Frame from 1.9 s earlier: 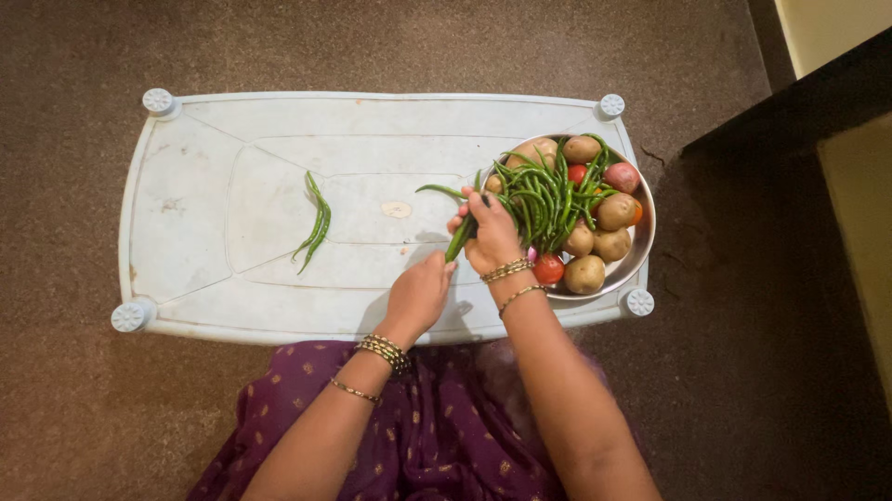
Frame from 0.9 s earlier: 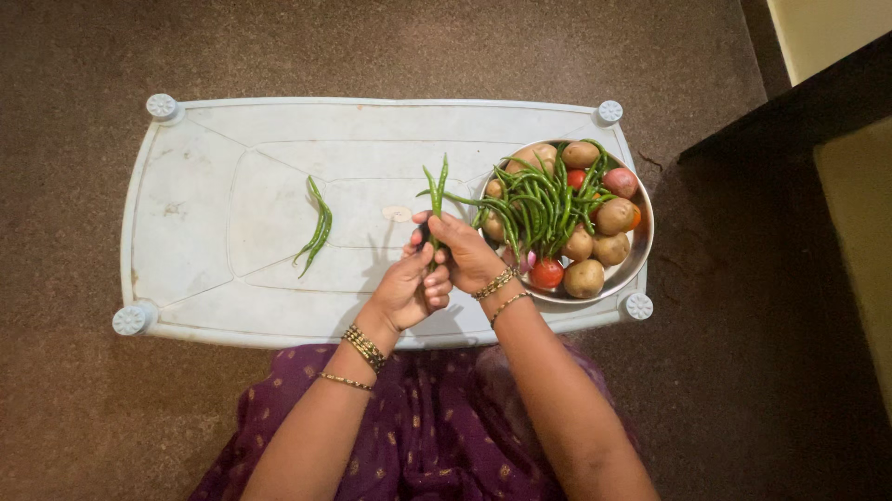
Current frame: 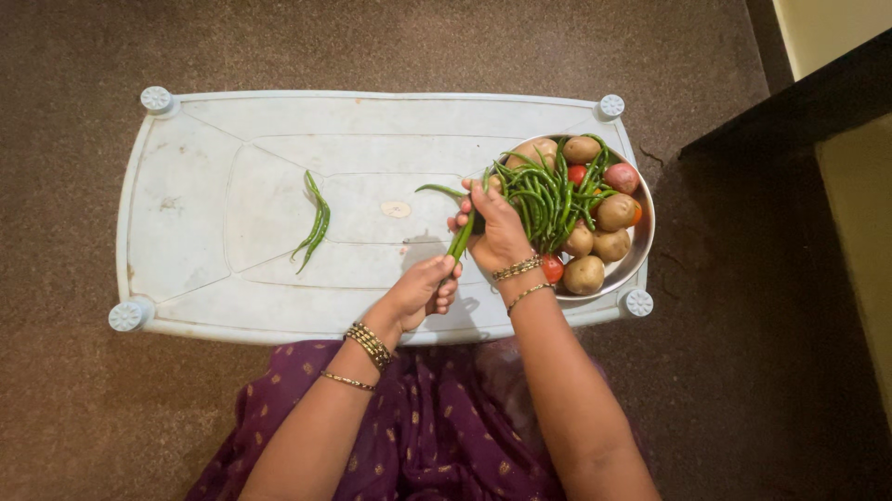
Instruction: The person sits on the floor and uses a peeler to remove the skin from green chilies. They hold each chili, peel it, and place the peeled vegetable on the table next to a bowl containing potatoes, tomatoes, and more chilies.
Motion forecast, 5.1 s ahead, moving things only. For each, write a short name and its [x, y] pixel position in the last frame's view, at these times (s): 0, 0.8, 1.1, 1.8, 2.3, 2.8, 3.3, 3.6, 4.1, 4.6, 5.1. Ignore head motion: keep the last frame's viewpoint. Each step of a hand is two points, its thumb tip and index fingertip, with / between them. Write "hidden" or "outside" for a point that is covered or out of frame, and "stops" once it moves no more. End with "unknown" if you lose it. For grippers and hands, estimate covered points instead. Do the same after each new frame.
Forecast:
pair of green chilies: [467, 225] [433, 201] [442, 205] [457, 214] [471, 230] [445, 209] [430, 201] [448, 206] [468, 228] [450, 211] [428, 199]
small black peeler: [478, 220] [422, 233] [432, 227] [456, 213] [481, 201] [439, 223] [420, 236] [439, 225] [476, 204] [446, 218] [417, 235]
left hand: [451, 257]/[453, 276] [422, 256]/[420, 261] [432, 252]/[426, 257] [447, 257]/[436, 263] [454, 268]/[445, 270] [433, 251]/[431, 257] [418, 247]/[417, 252] [437, 254]/[431, 255] [454, 268]/[443, 274] [439, 257]/[429, 266] [416, 247]/[417, 249]
right hand: [477, 183]/[466, 184] [422, 230]/[414, 225] [434, 221]/[425, 219] [458, 205]/[452, 207] [487, 191]/[481, 194] [445, 213]/[435, 208] [419, 228]/[412, 226] [440, 216]/[432, 215] [480, 192]/[472, 193] [448, 210]/[440, 203] [416, 232]/[410, 226]

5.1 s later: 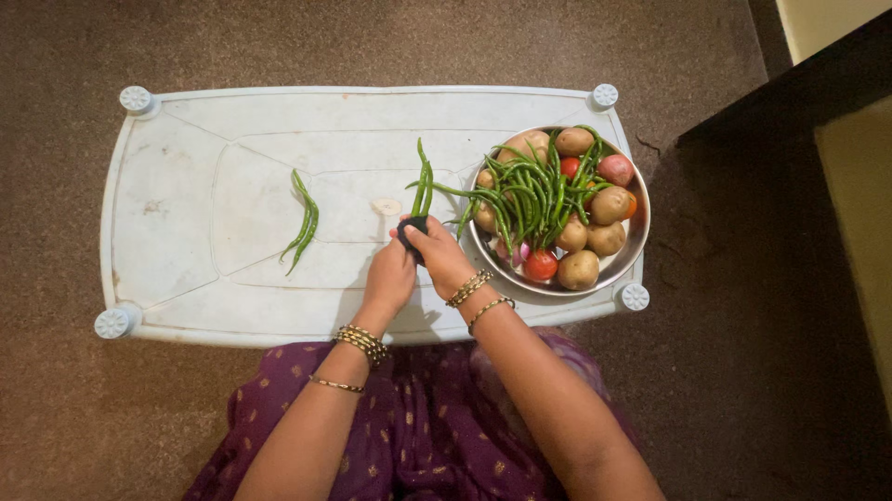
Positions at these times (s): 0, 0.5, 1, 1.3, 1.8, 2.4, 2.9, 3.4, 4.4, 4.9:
pair of green chilies: [421, 195] [435, 196] [445, 199] [449, 205] [455, 217] [457, 221] [414, 191] [423, 194] [467, 225] [420, 196]
small black peeler: [411, 232] [424, 227] [437, 219] [444, 213] [456, 204] [462, 200] [409, 231] [415, 229] [478, 197] [417, 226]
left hand: [410, 244]/[411, 247] [425, 248]/[419, 256] [437, 252]/[429, 258] [441, 255]/[430, 261] [445, 259]/[435, 264] [442, 260]/[435, 263] [406, 240]/[411, 250] [415, 243]/[416, 243] [453, 267]/[444, 268] [415, 240]/[420, 253]
right hand: [410, 229]/[403, 223] [425, 219]/[417, 214] [438, 209]/[430, 207] [444, 204]/[438, 203] [461, 195]/[452, 196] [466, 189]/[456, 191] [408, 226]/[399, 219] [413, 225]/[408, 219] [482, 183]/[473, 184] [418, 218]/[405, 216]

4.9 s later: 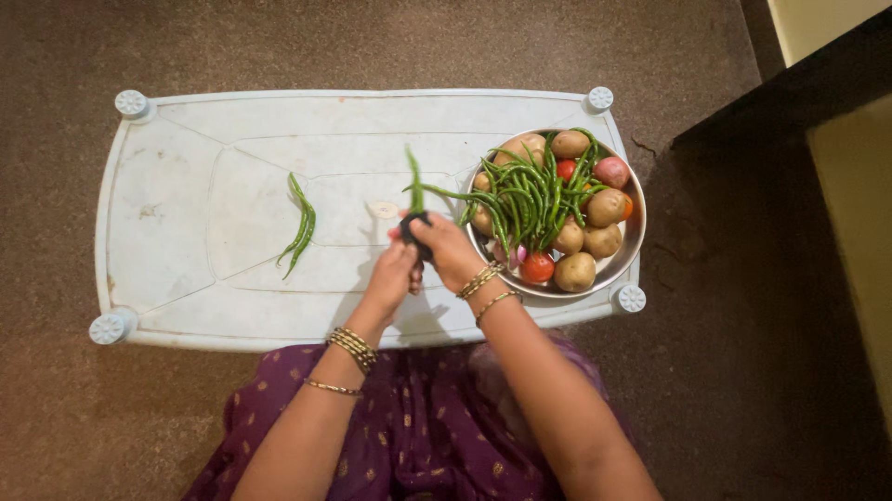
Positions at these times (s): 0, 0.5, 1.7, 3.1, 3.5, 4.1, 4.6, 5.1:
pair of green chilies: [417, 199] [413, 198] [443, 207] [452, 205] [465, 219] [416, 193] [429, 198] [448, 205]
small black peeler: [414, 230] [413, 226] [488, 200] [459, 211] [481, 197] [441, 211] [420, 229] [441, 217]
left hand: [413, 243]/[417, 256] [412, 241]/[419, 256] [435, 251]/[436, 269] [439, 252]/[429, 264] [446, 260]/[436, 270] [410, 239]/[411, 251] [420, 248]/[418, 258] [439, 256]/[432, 261]
right hand: [415, 222]/[402, 219] [415, 218]/[400, 213] [498, 187]/[488, 178] [450, 200]/[442, 195] [476, 184]/[470, 179] [453, 196]/[437, 194] [420, 223]/[413, 220] [444, 206]/[438, 205]

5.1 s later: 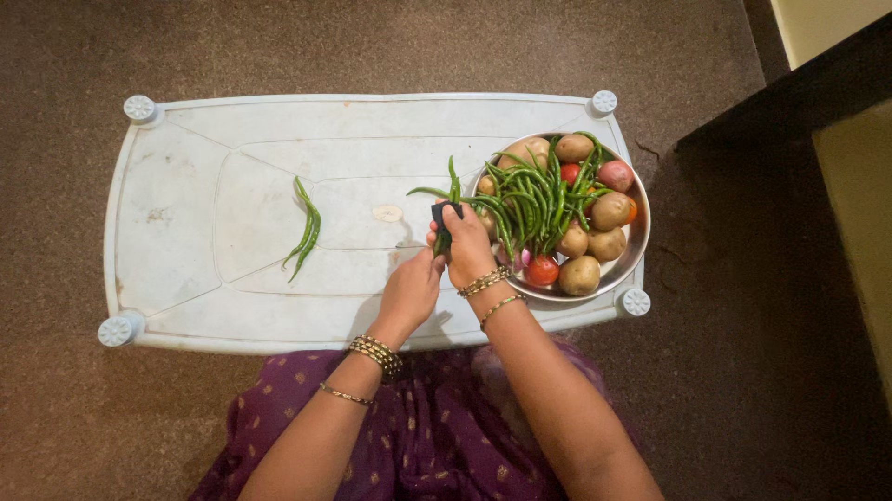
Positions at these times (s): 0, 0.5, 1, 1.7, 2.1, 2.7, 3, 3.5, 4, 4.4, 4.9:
pair of green chilies: [450, 207] [460, 224] [470, 229] [423, 197] [436, 200] [451, 205] [457, 213] [434, 204] [427, 200] [442, 203] [455, 217]
small black peeler: [443, 220] [464, 207] [490, 197] [426, 229] [433, 231] [455, 218] [468, 210] [470, 205] [420, 234] [435, 226] [455, 214]
left hand: [442, 259]/[434, 264] [449, 264]/[439, 271] [449, 267]/[437, 275] [413, 243]/[411, 250] [427, 248]/[422, 256] [439, 253]/[429, 264] [442, 256]/[432, 268] [428, 248]/[431, 264] [420, 250]/[420, 262] [435, 253]/[432, 262] [443, 263]/[441, 269]
right hand: [446, 209]/[440, 208] [470, 194]/[460, 195] [499, 184]/[488, 186] [418, 221]/[409, 219] [430, 217]/[421, 213] [449, 206]/[440, 203] [461, 200]/[453, 197] [479, 191]/[467, 184] [421, 226]/[413, 220] [438, 213]/[428, 209] [459, 201]/[449, 199]

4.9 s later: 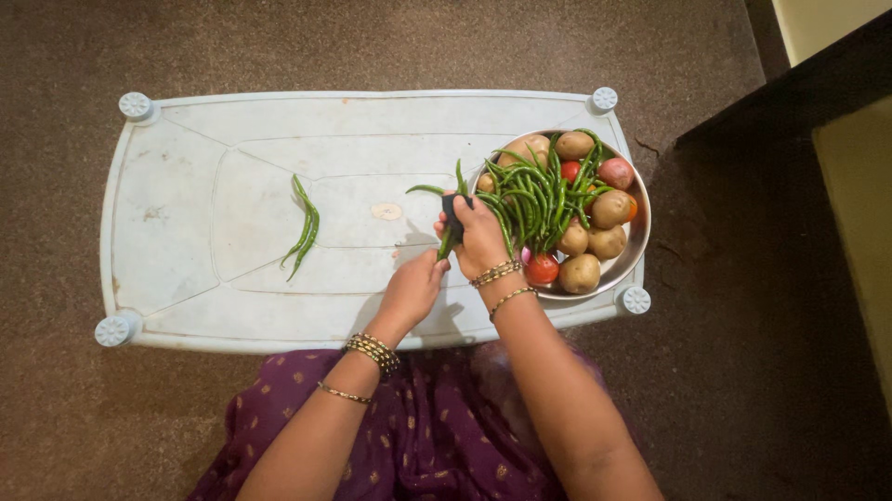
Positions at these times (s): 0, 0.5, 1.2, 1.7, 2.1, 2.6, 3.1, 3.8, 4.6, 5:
pair of green chilies: [454, 214] [462, 224] [418, 197] [443, 202] [458, 223] [452, 214] [423, 201] [426, 226] [280, 214] [290, 216]
small black peeler: [454, 212] [476, 199] [415, 233] [442, 216] [462, 209] [474, 204] [414, 236] [490, 191] [500, 202] [530, 216]
left hand: [442, 262]/[440, 267] [446, 264]/[438, 268] [413, 247]/[421, 245] [438, 256]/[439, 272] [448, 267]/[444, 283] [438, 257]/[439, 273] [414, 248]/[417, 259] [410, 263]/[401, 267] [290, 242]/[287, 251] [308, 243]/[281, 245]
right hand: [458, 198]/[448, 197] [488, 184]/[471, 179] [421, 219]/[406, 220] [451, 199]/[436, 202] [472, 191]/[458, 194] [492, 187]/[477, 182] [414, 224]/[407, 219] [497, 174]/[492, 165] [507, 187]/[498, 178] [539, 198]/[531, 189]

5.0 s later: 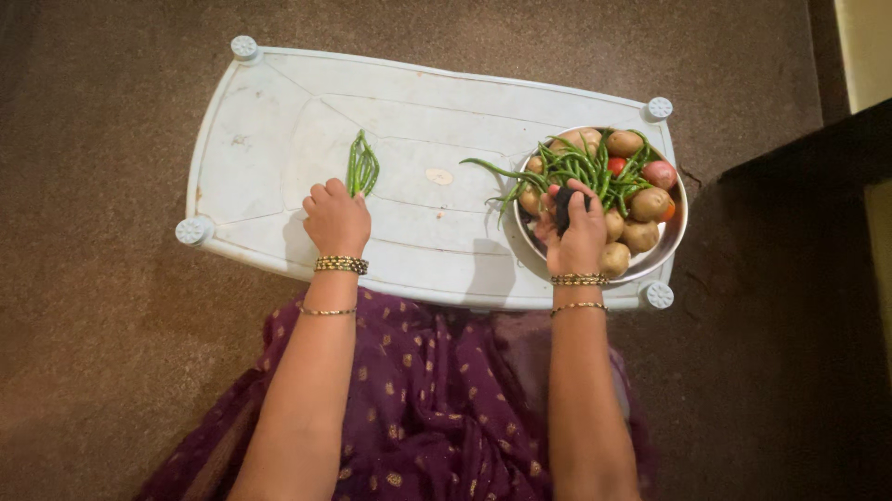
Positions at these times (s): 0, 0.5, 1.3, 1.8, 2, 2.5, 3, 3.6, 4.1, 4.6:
small black peeler: [567, 207] [608, 213] [612, 206] [633, 213] [636, 221] hidden hidden hidden hidden hidden
single curved green chili: [489, 166] [489, 166] [472, 146] [478, 200] [458, 240] [453, 264] [462, 262] [455, 258] [458, 256] [457, 209]
left hand: [361, 197]/[339, 193] [463, 234]/[453, 219] [484, 174]/[486, 171] [477, 229]/[480, 214] [459, 272]/[463, 265] [454, 288]/[458, 290] [461, 289]/[466, 295] [456, 285]/[459, 288] [459, 283]/[463, 283] [459, 234]/[465, 226]
right hand: [579, 192]/[573, 183] [621, 197]/[615, 187] [619, 189]/[616, 181] [618, 203]/[617, 197] [616, 211]/[622, 207] [557, 330]/[560, 331] [535, 412]/[532, 418] [541, 424]/[537, 429] [586, 382]/[585, 386] [652, 252]/[650, 251]

